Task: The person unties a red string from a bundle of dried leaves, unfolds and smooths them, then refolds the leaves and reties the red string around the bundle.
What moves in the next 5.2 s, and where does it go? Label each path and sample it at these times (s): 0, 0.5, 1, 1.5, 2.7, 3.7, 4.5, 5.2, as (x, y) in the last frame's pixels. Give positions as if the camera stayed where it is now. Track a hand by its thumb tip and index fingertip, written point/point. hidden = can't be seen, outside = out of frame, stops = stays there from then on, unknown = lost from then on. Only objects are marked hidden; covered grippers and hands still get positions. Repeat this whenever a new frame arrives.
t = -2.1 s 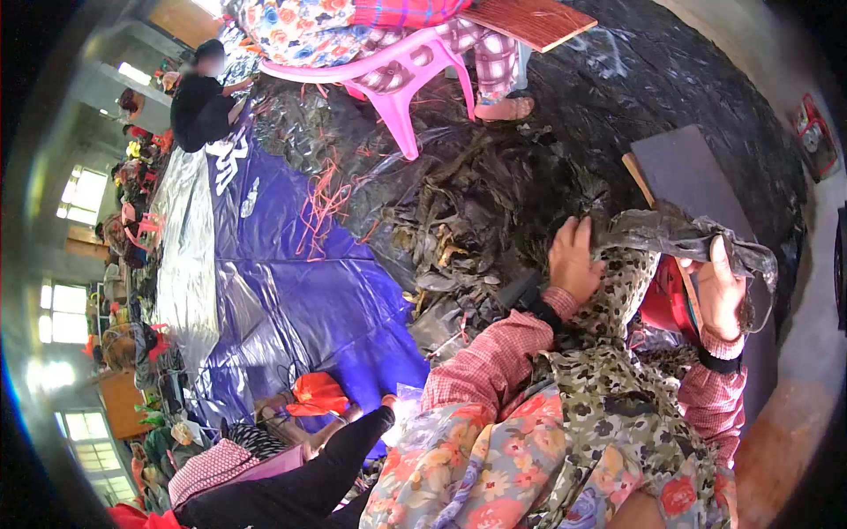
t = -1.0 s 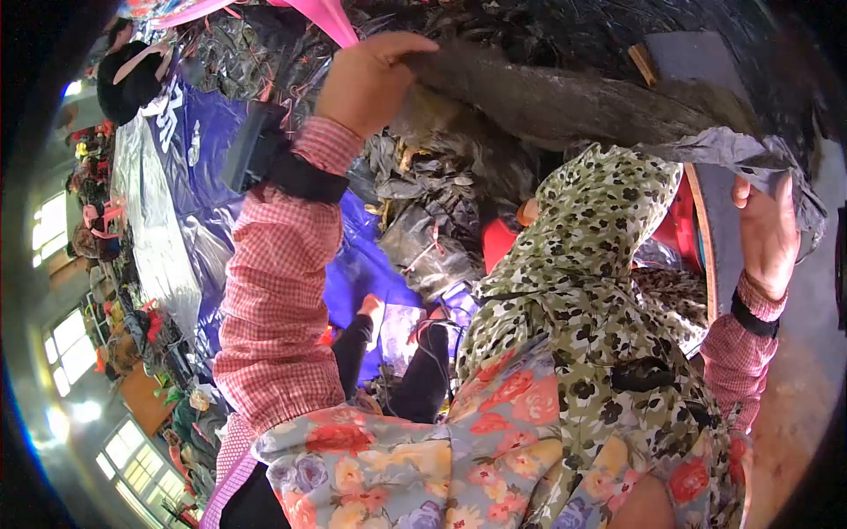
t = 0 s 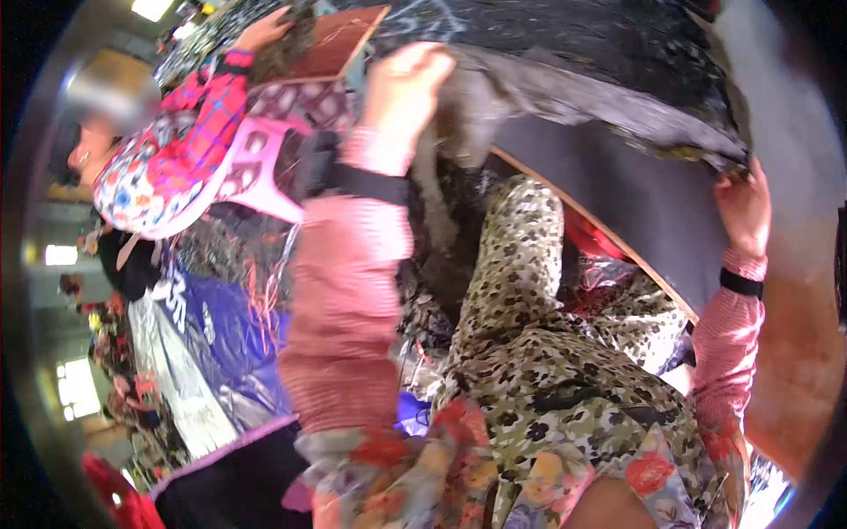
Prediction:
long dark olive dried leaf: (536, 93) (452, 228) (473, 224) (544, 207) (571, 130) (678, 122) (668, 220) (700, 246)
left hand: (447, 61)/(447, 54) (396, 222)/(386, 213) (519, 231)/(511, 222) (578, 255)/(560, 217) (448, 97)/(451, 74) outside (540, 169)/(538, 156) (605, 204)/(604, 186)
right hand: (754, 159)/(743, 152) (612, 134)/(598, 139) (526, 217)/(520, 205) (769, 217)/(764, 198) (782, 270)/(778, 253) (762, 311)/(758, 301) (739, 313)/(737, 317) (765, 346)/(761, 342)

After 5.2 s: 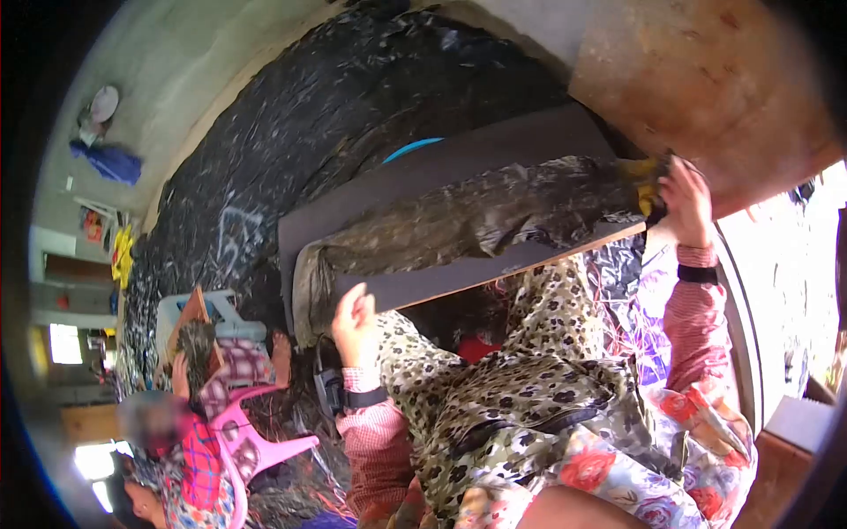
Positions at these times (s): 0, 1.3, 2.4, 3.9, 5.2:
long dark olive dried leaf: (476, 216) (272, 187) (471, 252) (473, 258) (458, 271)
right hand: (679, 161)/(671, 161) (472, 8)/(421, 19) (441, 233)/(440, 215) (362, 270)/(381, 268) (382, 259)/(390, 249)

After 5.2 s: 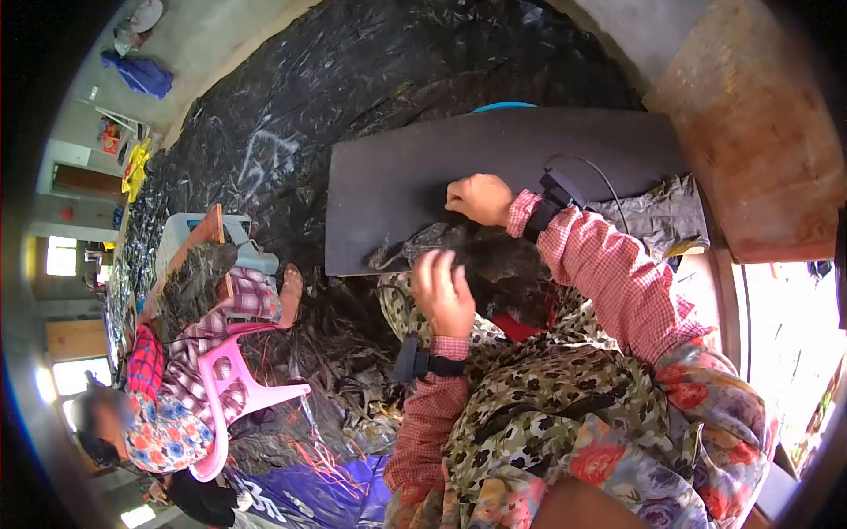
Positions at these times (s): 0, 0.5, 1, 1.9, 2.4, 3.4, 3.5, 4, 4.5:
long dark olive dried leaf: (529, 241) (526, 241) (516, 239) (506, 239) (515, 238) (534, 228) (532, 227) (519, 232) (564, 225)
left hand: (461, 271)/(445, 251) (453, 249)/(442, 224) (453, 252)/(445, 227) (454, 251)/(447, 228) (458, 252)/(452, 228) (494, 263)/(496, 255) (496, 262)/(496, 255) (500, 264)/(498, 256) (530, 250)/(530, 220)
right hand: (447, 210)/(455, 201) (459, 202)/(468, 184) (435, 186)/(460, 186) (423, 210)/(432, 197) (436, 211)/(448, 195) (474, 175)/(483, 169) (464, 180)/(478, 175) (452, 178)/(461, 170) (545, 173)/(548, 163)

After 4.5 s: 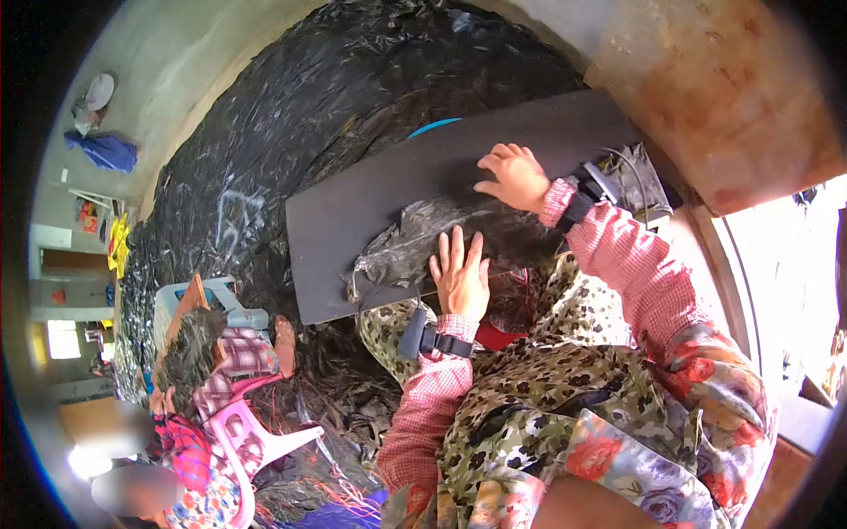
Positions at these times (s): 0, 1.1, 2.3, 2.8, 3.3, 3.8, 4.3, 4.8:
long dark olive dried leaf: (513, 230) (520, 217) (502, 219) (554, 206) (564, 189) (585, 198) (536, 202) (520, 210)
left hand: (485, 263)/(478, 234) (484, 263)/(478, 234) (364, 275)/(352, 262) (521, 262)/(517, 243) (555, 276)/(558, 243) (524, 220)/(513, 208) (478, 209)/(483, 198) (453, 216)/(445, 201)
right hand: (483, 184)/(485, 173) (536, 164)/(536, 159) (509, 284)/(500, 266) (664, 211)/(665, 208) (688, 183)/(659, 168) (651, 163)/(658, 138) (639, 183)/(645, 181) (622, 186)/(631, 174)

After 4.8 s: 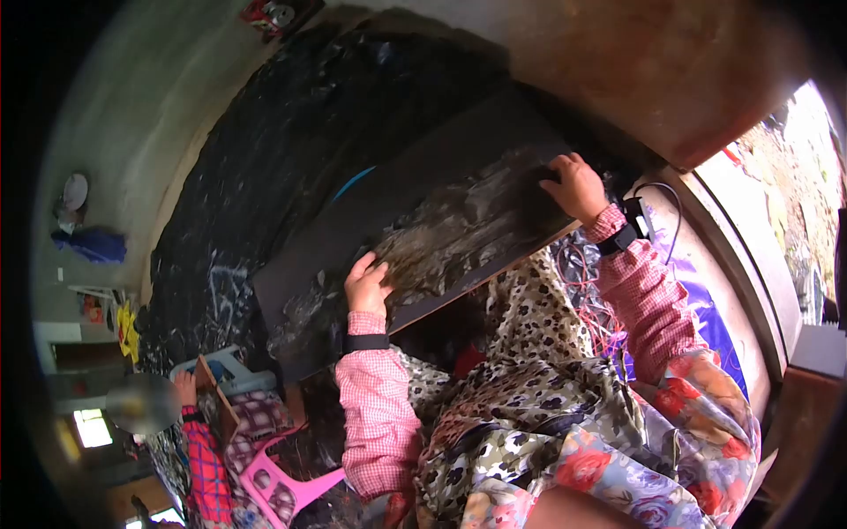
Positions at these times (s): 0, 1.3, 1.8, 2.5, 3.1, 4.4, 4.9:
long dark olive dried leaf: (443, 242) (337, 319) (338, 321) (327, 327) (327, 331) (416, 254) (423, 254)
left hand: (383, 264)/(376, 250) (253, 358)/(245, 349) (253, 350)/(253, 339) (253, 348)/(251, 337) (248, 351)/(242, 346) (427, 281)/(408, 260) (380, 307)/(375, 296)
right hand: (546, 184)/(553, 168) (269, 315)/(258, 302) (261, 319)/(260, 313) (234, 320)/(248, 311) (233, 327)/(251, 320) (423, 210)/(422, 224) (416, 228)/(418, 214)

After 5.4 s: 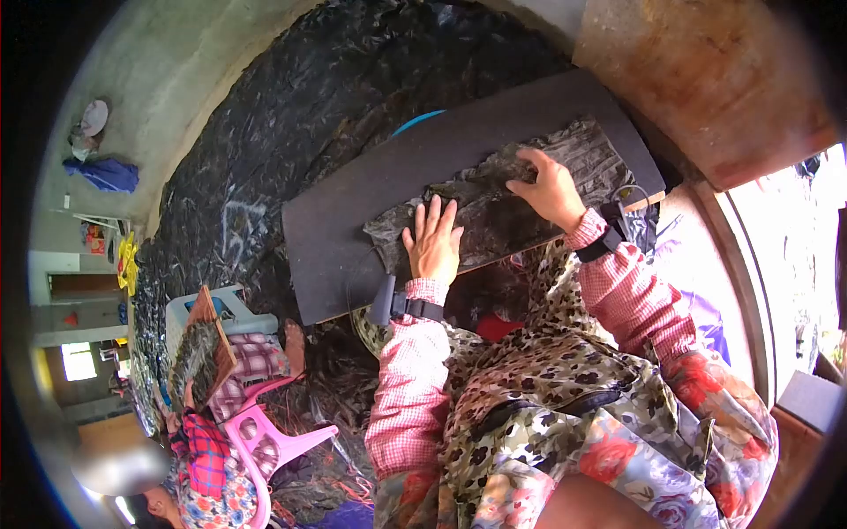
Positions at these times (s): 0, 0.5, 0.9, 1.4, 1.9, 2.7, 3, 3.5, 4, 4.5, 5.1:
long dark olive dried leaf: (496, 201) (485, 204) (507, 196) (517, 193) (521, 185) (482, 168) (471, 214) (445, 222) (449, 218) (449, 215) (444, 220)
left hand: (459, 232)/(452, 203) (470, 237)/(442, 198) (494, 238)/(471, 197) (502, 237)/(485, 200) (548, 221)/(535, 182) (414, 189)/(463, 179) (412, 217)/(420, 212) (393, 216)/(386, 210) unknown
right hand: (513, 182)/(519, 157) (500, 199)/(497, 190) (546, 174)/(540, 167) (563, 177)/(551, 166) (617, 157)/(627, 147) (475, 201)/(477, 190) (449, 268)/(449, 256) (489, 230)/(476, 203) (503, 228)/(494, 202) (474, 238)/(461, 209) (453, 240)/(449, 215)

